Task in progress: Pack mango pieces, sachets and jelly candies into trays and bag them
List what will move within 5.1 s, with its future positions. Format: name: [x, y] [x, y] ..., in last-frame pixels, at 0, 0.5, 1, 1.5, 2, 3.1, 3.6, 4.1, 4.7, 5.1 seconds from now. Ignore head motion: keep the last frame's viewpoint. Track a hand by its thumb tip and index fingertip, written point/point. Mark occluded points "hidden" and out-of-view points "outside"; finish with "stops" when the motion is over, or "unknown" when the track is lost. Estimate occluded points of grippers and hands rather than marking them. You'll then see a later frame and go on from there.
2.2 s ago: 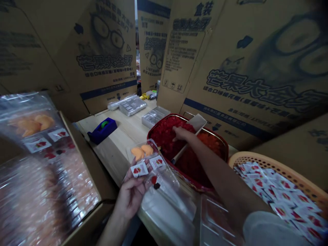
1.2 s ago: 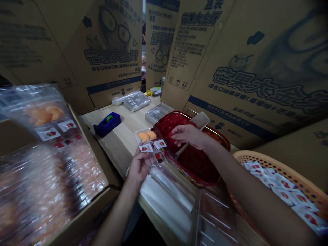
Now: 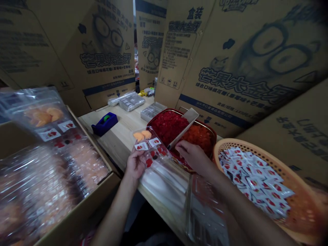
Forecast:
clear plastic compartment tray: [149, 147] [153, 166] [153, 174] [165, 188] [172, 200] [235, 236] [256, 233] [278, 195] [261, 170] [271, 173]
clear plastic tray lid: [208, 208] [204, 213] [205, 213] [177, 200] [173, 198] [225, 224] [242, 220] [264, 186] [249, 164] [256, 166]
clear plastic bag: hidden hidden hidden hidden hidden [159, 179] [180, 178] [185, 211] [196, 238] [187, 221]
red jelly candies: [161, 151] [168, 178] [168, 188] [179, 206] [190, 225] outside outside hidden hidden hidden
left hand: [144, 152]/[140, 138] [146, 174]/[144, 153] [146, 183]/[145, 161] [150, 179]/[156, 170] [165, 202]/[161, 175] [173, 175]/[173, 176] [180, 177]/[181, 167] [194, 201]/[181, 197] [194, 215]/[192, 215] [194, 218]/[183, 212]
right hand: [177, 149]/[176, 153] [205, 183]/[200, 175] [207, 183]/[203, 178] [182, 169]/[179, 176] [163, 159]/[165, 158] [253, 222]/[250, 213] [284, 225]/[285, 222] [324, 201]/[316, 190] [298, 181]/[286, 169] [324, 192]/[309, 174]

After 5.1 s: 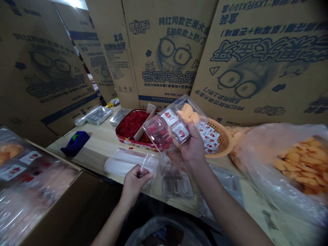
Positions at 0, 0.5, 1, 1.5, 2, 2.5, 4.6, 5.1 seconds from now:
clear plastic compartment tray: [174, 125] [174, 127] [172, 128] [169, 134] [172, 138] [159, 147] outside hidden
clear plastic tray lid: [174, 125] [174, 127] [172, 128] [169, 134] [172, 138] [159, 147] outside hidden
clear plastic bag: [149, 179] [152, 182] [151, 179] [152, 178] [151, 182] [147, 179] outside hidden
left hand: [152, 174]/[147, 176] [154, 177]/[148, 178] [154, 178]/[148, 179] [150, 174]/[146, 174] [142, 168]/[142, 169] [143, 165]/[145, 161] outside unknown
right hand: [190, 123]/[187, 118] [190, 126]/[188, 121] [188, 127]/[187, 123] [183, 131]/[184, 125] [182, 134]/[184, 128] [170, 138]/[171, 132] unknown

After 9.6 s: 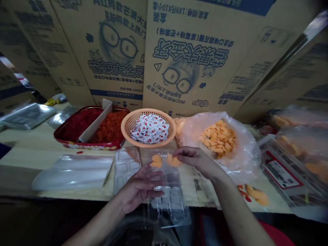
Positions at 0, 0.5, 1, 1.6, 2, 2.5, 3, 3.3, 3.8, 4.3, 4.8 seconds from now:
clear plastic compartment tray: [164, 188] [138, 191] [109, 191] [70, 196] [65, 182] [63, 166] [52, 162] [51, 162] [54, 160] [50, 155] [47, 152]
orange mango piece: [156, 161] [132, 167] [102, 168] [61, 181] [53, 175] [45, 163] [32, 158] [32, 157] [32, 156] [26, 151] [23, 150]
orange mango piece: [174, 161] [145, 168] [113, 164] [74, 174] [64, 166] [57, 154] [43, 150] [43, 149] [42, 148] [38, 143] [32, 143]
red and dark jelly candies: hidden hidden hidden hidden hidden hidden hidden [56, 159] [63, 165] [61, 157] [61, 152]
left hand: [154, 187]/[154, 166] [130, 194]/[133, 171] [97, 194]/[104, 175] [52, 209]/[62, 183] [47, 199]/[50, 179] [46, 177]/[47, 166] [40, 167]/[38, 161] [41, 166]/[36, 160] [39, 166]/[35, 161] [37, 158]/[32, 156] [39, 155]/[28, 153]
right hand: [178, 157]/[174, 155] [144, 160]/[138, 155] [120, 159]/[113, 156] [75, 153]/[75, 154] [66, 133]/[68, 135] [77, 137]/[78, 139] [63, 132]/[68, 133] [56, 158]/[55, 161] [88, 128]/[87, 125] [91, 125]/[93, 124] [67, 131]/[67, 130]

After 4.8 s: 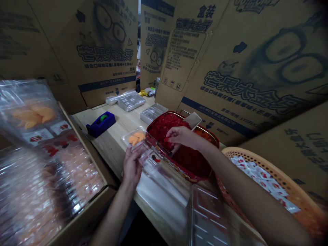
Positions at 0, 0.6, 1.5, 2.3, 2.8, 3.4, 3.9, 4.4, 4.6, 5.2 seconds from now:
clear plastic compartment tray: [146, 150] [145, 151] [148, 159] [154, 191] [190, 227] [211, 241] [216, 245] [220, 245] outside outside
orange mango piece: [133, 139] [133, 140] [135, 144] [144, 168] [180, 192] [199, 200] [206, 205] [210, 205] [220, 211] [213, 207]
orange mango piece: [140, 136] [140, 136] [143, 141] [154, 165] [192, 194] [213, 205] [220, 210] [226, 213] [236, 219] [229, 214]
white sachet with red print: hidden hidden hidden hidden hidden hidden hidden hidden [262, 226] [211, 231]
red and dark jelly candies: [156, 159] [156, 162] [157, 168] [158, 214] outside outside outside outside outside outside
red jelly candies: [167, 139] [155, 158] [162, 161] [168, 203] outside outside outside outside outside outside
left hand: [142, 151]/[134, 142] [142, 151]/[135, 142] [141, 157]/[135, 149] [145, 188]/[142, 172] [180, 215]/[175, 193] [201, 227]/[194, 202] [207, 231]/[198, 206] [212, 229]/[205, 207] [213, 217]/[221, 222] [206, 211]/[211, 210]
right hand: [168, 140]/[167, 138] [158, 158]/[155, 157] [181, 147]/[178, 148] [202, 161]/[199, 161] unknown

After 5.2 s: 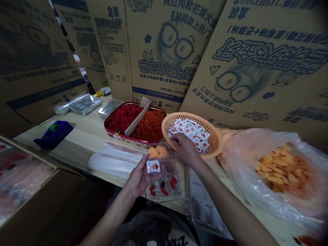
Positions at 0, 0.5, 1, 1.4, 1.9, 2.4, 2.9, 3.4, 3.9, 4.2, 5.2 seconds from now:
clear plastic compartment tray: [160, 170] [158, 170] [159, 172] [150, 175] [132, 175] [125, 174] [129, 175] [135, 179] [139, 180] [149, 173] [182, 157]
clear plastic tray lid: [168, 173] [168, 173] [168, 173] [168, 173] [165, 172] [164, 172] [139, 177] [140, 178] [142, 178] [153, 171] [181, 156]
clear plastic bag: [117, 161] [117, 161] [117, 161] [117, 161] [117, 161] [117, 161] [117, 161] [117, 161] [117, 161] [117, 161] [134, 151]
orange mango piece: [153, 152] [150, 153] [151, 154] [143, 156] [125, 159] [118, 158] [120, 159] hidden hidden hidden hidden
orange mango piece: [162, 152] [159, 152] [160, 153] [150, 154] [134, 156] [128, 155] [127, 156] hidden hidden hidden hidden
white sachet with red print: [153, 166] [150, 167] [150, 168] [141, 172] [123, 174] [117, 174] [121, 173] [128, 176] [131, 179] [140, 168] [175, 149]
white sachet with red print: hidden hidden [173, 149] [153, 170] [140, 169] [133, 168] [135, 168] [140, 171] [146, 174] [157, 169] [190, 158]
red and dark jelly candies: [163, 188] [161, 188] [161, 190] [152, 195] [135, 194] [129, 192] [133, 191] [136, 195] [140, 200] [148, 192] [174, 174]
red jelly candies: [173, 182] [170, 183] [171, 185] [163, 188] [145, 186] [138, 183] [143, 186] [148, 189] [151, 194] [159, 190] [185, 180]
left hand: [147, 156]/[154, 155] [143, 157]/[150, 156] [144, 158]/[152, 157] [135, 161]/[144, 159] [117, 165]/[124, 162] [110, 166]/[118, 162] [113, 164]/[123, 162] [125, 173]/[126, 163] [127, 178]/[129, 162] [130, 154]/[137, 150] [130, 147]/[131, 140]
right hand: [172, 143]/[170, 143] [186, 144]/[181, 141] [174, 145]/[172, 141] [156, 163]/[152, 161] [160, 151]/[157, 148] [159, 149]/[157, 150] [126, 153]/[129, 158] [126, 150]/[130, 148] [136, 152]/[138, 147] [155, 159]/[152, 158] [191, 148]/[190, 144]

